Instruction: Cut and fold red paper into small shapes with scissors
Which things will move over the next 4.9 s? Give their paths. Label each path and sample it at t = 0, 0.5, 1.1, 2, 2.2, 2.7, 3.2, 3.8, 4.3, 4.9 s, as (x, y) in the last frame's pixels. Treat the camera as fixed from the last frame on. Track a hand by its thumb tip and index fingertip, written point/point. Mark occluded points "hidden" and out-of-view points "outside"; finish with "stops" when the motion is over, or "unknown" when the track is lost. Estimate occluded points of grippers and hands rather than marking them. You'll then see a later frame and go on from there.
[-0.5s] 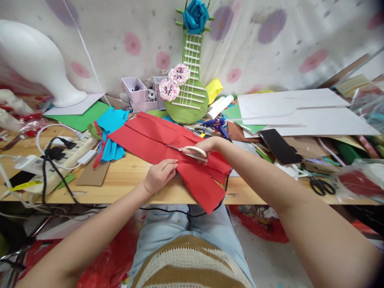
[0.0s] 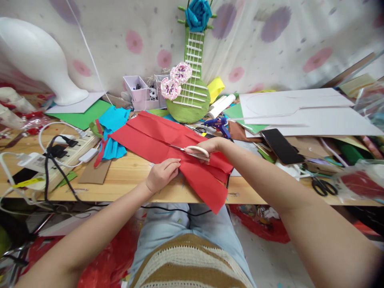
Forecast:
white-handled scissors: (193, 152) (195, 152) (193, 151) (190, 149) (190, 149) (185, 152) (184, 153) (184, 152) (180, 152) (179, 151)
long red paper sheet: (172, 147) (174, 147) (175, 148) (174, 149) (177, 151) (175, 153) (174, 153) (175, 153) stops
left hand: (176, 168)/(180, 166) (180, 168)/(184, 167) (178, 169)/(183, 168) (184, 173)/(188, 171) (176, 171)/(177, 162) (166, 169)/(166, 156) stops
right hand: (186, 159)/(200, 161) (187, 157)/(204, 158) (184, 153)/(202, 158) (182, 158)/(196, 156) (183, 159)/(194, 158) (179, 161)/(190, 163) (175, 159)/(183, 161) (174, 160)/(186, 163) (173, 164)/(189, 162) (172, 162)/(187, 159)

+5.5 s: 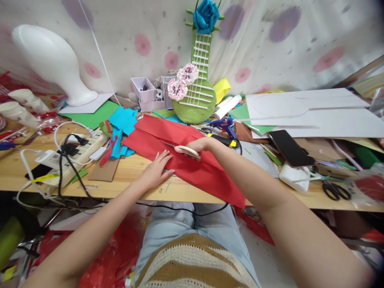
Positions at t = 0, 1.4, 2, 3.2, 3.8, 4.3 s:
left hand: (174, 170)/(173, 156) (174, 170)/(173, 157) (174, 174)/(174, 162) (173, 164)/(173, 162) (154, 161)/(152, 150) (154, 160)/(152, 151)
right hand: (174, 158)/(189, 158) (169, 151)/(182, 153) (173, 156)/(187, 154) (173, 152)/(188, 158) (170, 155)/(185, 159) (168, 156)/(181, 160)

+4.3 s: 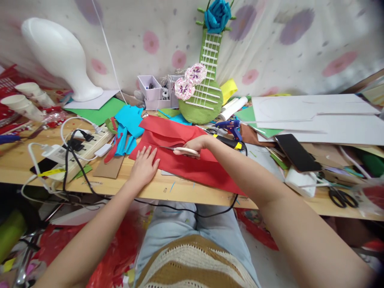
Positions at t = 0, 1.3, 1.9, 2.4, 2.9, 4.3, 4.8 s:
white-handled scissors: (182, 150) (179, 149) (172, 148) (172, 148) (167, 147) (158, 145) (157, 145)
right hand: (173, 155)/(186, 159) (172, 158)/(186, 158) (163, 153)/(179, 155) (163, 155)/(178, 156) (161, 157)/(173, 155) (149, 153)/(165, 154) (151, 155)/(164, 155)

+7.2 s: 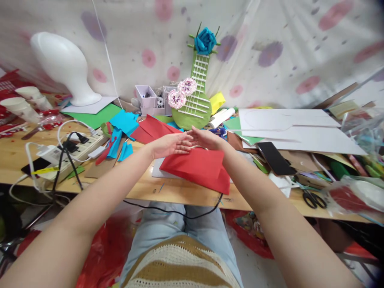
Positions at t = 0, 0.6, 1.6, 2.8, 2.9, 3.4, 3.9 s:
white-handled scissors: hidden hidden (192, 151) (216, 147) stops
long red paper sheet: (157, 130) (157, 130) (182, 147) (181, 151) (181, 151) (180, 152) (178, 146)
folded red paper strip: (196, 167) (192, 168) (258, 120) stops
left hand: (188, 133)/(189, 140) (176, 153)/(170, 147) (170, 152)/(173, 146) (144, 139)/(141, 138) (145, 139)/(142, 137) (152, 132)/(151, 127) (146, 133)/(145, 124)

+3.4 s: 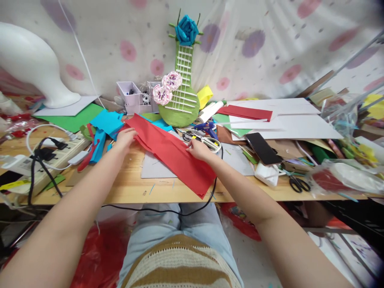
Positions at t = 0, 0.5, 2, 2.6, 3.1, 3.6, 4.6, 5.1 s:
long red paper sheet: (169, 150) (167, 145) (164, 154) (162, 154) (151, 145) (171, 155) (174, 147) (155, 147)
left hand: (137, 132)/(137, 127) (131, 134)/(129, 124) (129, 140)/(117, 131) (121, 131)/(121, 128) (101, 117)/(107, 113) (167, 127)/(172, 121) (156, 151)/(154, 133) (139, 136)/(140, 138)
right hand: (187, 149)/(188, 147) (192, 146)/(193, 143) (169, 140)/(171, 137) (167, 146)/(172, 145) (170, 144)/(173, 142) (176, 132)/(170, 142) unknown

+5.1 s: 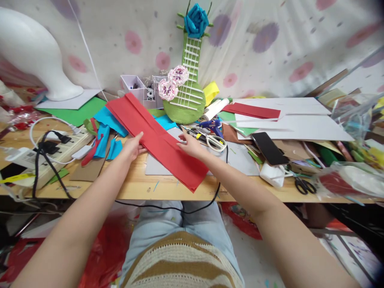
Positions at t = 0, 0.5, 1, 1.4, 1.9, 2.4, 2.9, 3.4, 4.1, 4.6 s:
long red paper sheet: (160, 144) (161, 142) (156, 146) (154, 144) (151, 144) (152, 144) (152, 145) (151, 143) stops
left hand: (143, 132)/(145, 134) (144, 135)/(140, 129) (129, 141)/(107, 122) (178, 165)/(180, 149) (179, 163)/(180, 153) (179, 164)/(180, 155) (178, 161)/(180, 154) (175, 157)/(178, 148) (173, 151)/(176, 145) (181, 148)/(178, 139)
right hand: (177, 144)/(178, 137) (187, 145)/(189, 146) (189, 142)/(188, 137) (211, 145)/(209, 145) (209, 170)/(207, 168) (213, 172)/(212, 173) (215, 172)/(212, 174) (195, 154)/(189, 152) (172, 150)/(174, 139) (187, 144)/(185, 136)

